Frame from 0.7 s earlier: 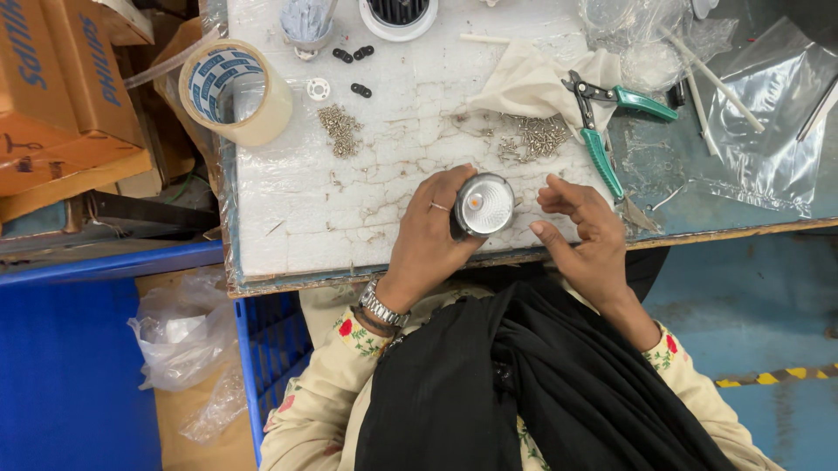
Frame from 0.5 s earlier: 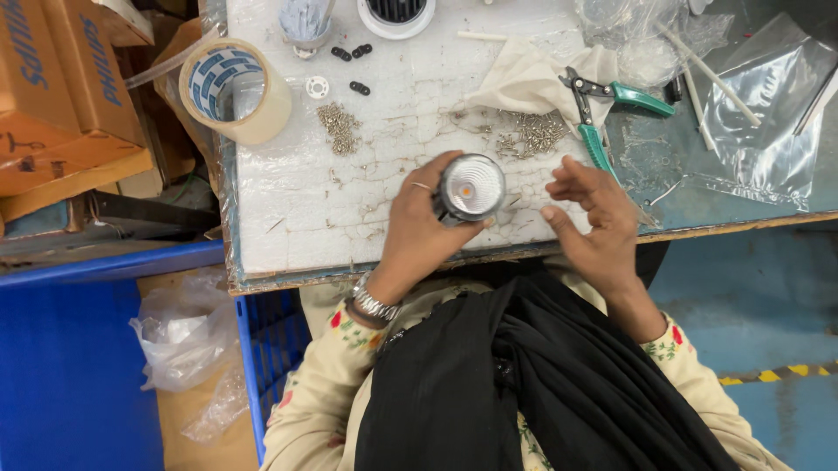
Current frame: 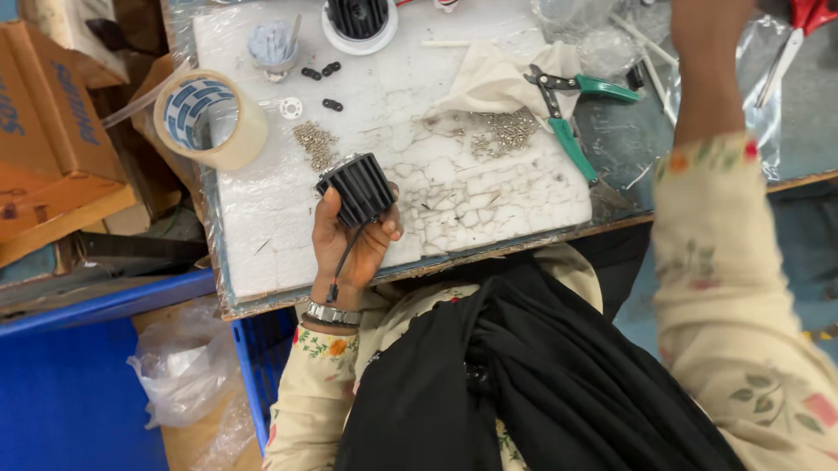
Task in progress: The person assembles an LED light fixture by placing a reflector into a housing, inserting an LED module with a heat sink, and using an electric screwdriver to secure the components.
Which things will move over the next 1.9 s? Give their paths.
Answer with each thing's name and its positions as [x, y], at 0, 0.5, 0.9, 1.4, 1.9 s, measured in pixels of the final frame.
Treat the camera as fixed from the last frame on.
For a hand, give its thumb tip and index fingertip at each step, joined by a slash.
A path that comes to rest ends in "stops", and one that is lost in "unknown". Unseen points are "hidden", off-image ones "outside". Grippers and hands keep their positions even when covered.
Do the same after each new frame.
black finned LED module with silver reflector: [356, 190] [372, 192] [376, 201] [369, 200] [299, 217]
white ring-shaped light housing: hidden hidden [549, 144] [533, 168] [421, 204]
left hand: [328, 191]/[372, 180] [349, 198]/[384, 178] [348, 207]/[395, 182] [338, 211]/[376, 166] [276, 240]/[282, 174]

